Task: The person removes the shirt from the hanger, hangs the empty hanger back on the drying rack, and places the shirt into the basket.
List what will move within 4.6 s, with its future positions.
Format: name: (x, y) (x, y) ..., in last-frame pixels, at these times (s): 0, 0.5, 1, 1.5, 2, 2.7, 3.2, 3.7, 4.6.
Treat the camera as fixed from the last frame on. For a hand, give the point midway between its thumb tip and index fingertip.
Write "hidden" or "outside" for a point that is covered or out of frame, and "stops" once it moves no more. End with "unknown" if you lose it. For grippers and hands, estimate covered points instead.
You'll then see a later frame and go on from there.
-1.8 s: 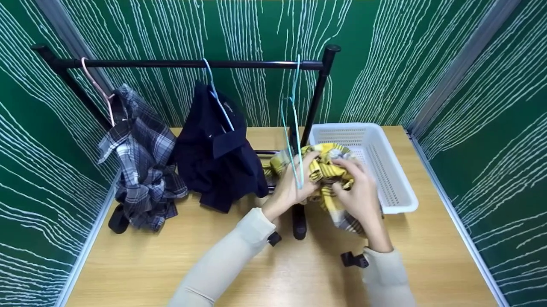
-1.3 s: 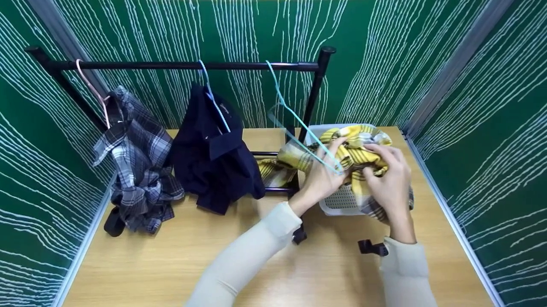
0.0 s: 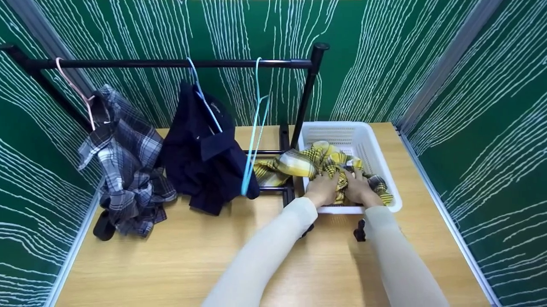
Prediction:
left hand: (349, 181) (348, 180) (307, 157) (281, 163) (275, 167) (309, 154) (340, 160) (342, 177) (339, 183)
right hand: (359, 178) (358, 176) (349, 157) (309, 157) (302, 167) (341, 151) (373, 155) (354, 168) (345, 177)

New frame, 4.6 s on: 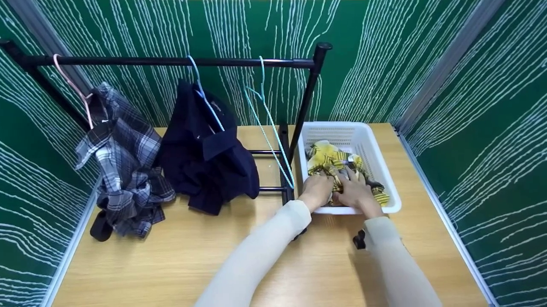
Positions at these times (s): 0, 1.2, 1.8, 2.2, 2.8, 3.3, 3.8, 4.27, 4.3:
yellow plaid shirt: (340, 171) (337, 170) (338, 179) stops
left hand: (339, 183) (343, 184) (320, 184) (299, 197) (245, 190) (200, 144) (187, 105) (192, 88) (193, 88)
right hand: (345, 178) (346, 180) (349, 171) (342, 168) (331, 173) (335, 169) (319, 164) (300, 161) (298, 161)

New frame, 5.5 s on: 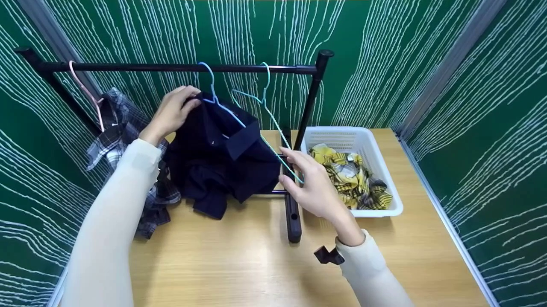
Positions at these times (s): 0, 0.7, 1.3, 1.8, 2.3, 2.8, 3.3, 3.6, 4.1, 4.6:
navy polo shirt: (217, 156) (222, 154) (228, 152) (234, 162) (236, 172) (238, 175) (239, 177) (239, 179) stops
blue wire hanger: (218, 115) (218, 110) (221, 106) (228, 122) (233, 140) (238, 146) (238, 149) stops
left hand: (212, 97) (211, 92) (211, 84) (219, 102) (224, 119) (225, 129) (214, 138) (212, 140) (220, 136) (230, 135)
right hand: (291, 160) (286, 146) (294, 137) (292, 138) (289, 145) (294, 147) (295, 146) (295, 147) (294, 152) (291, 155)

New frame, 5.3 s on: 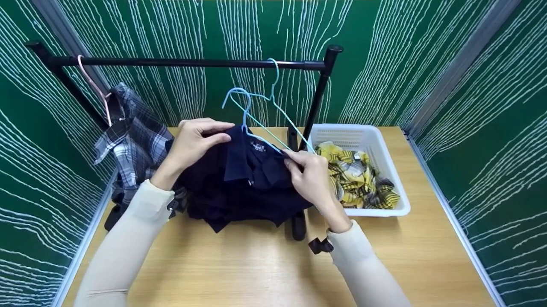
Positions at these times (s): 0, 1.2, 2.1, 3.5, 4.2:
right hand: (295, 153) (293, 151) (289, 157) (314, 166) (315, 158)

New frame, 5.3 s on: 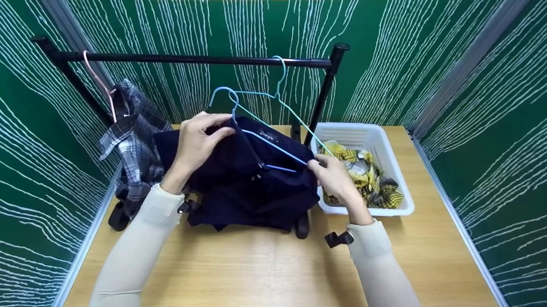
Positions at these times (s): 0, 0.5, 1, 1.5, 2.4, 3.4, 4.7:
blue wire hanger: (240, 142) (237, 137) (233, 135) (233, 133) (235, 133) (239, 137) (255, 147)
left hand: (244, 121) (239, 116) (235, 115) (234, 114) (237, 115) (242, 120) (255, 128)
right hand: (322, 165) (318, 157) (319, 154) (321, 153) (312, 160) (307, 143) (295, 146)

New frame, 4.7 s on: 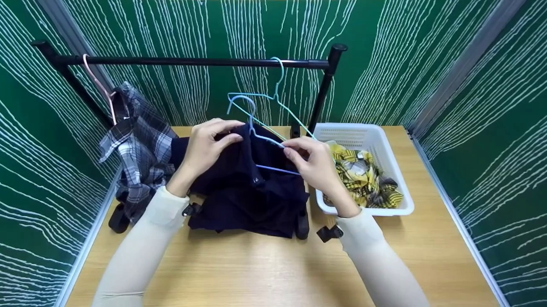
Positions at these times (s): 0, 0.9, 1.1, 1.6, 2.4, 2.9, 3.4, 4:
blue wire hanger: (254, 148) (272, 142) (278, 141) (286, 141) (293, 140) (295, 136) stops
left hand: (254, 129) (242, 125) (239, 126) (232, 127) (226, 133) (227, 140) (230, 149) (224, 130)
right hand: (294, 147) (316, 141) (321, 140) (329, 139) (340, 138) stops

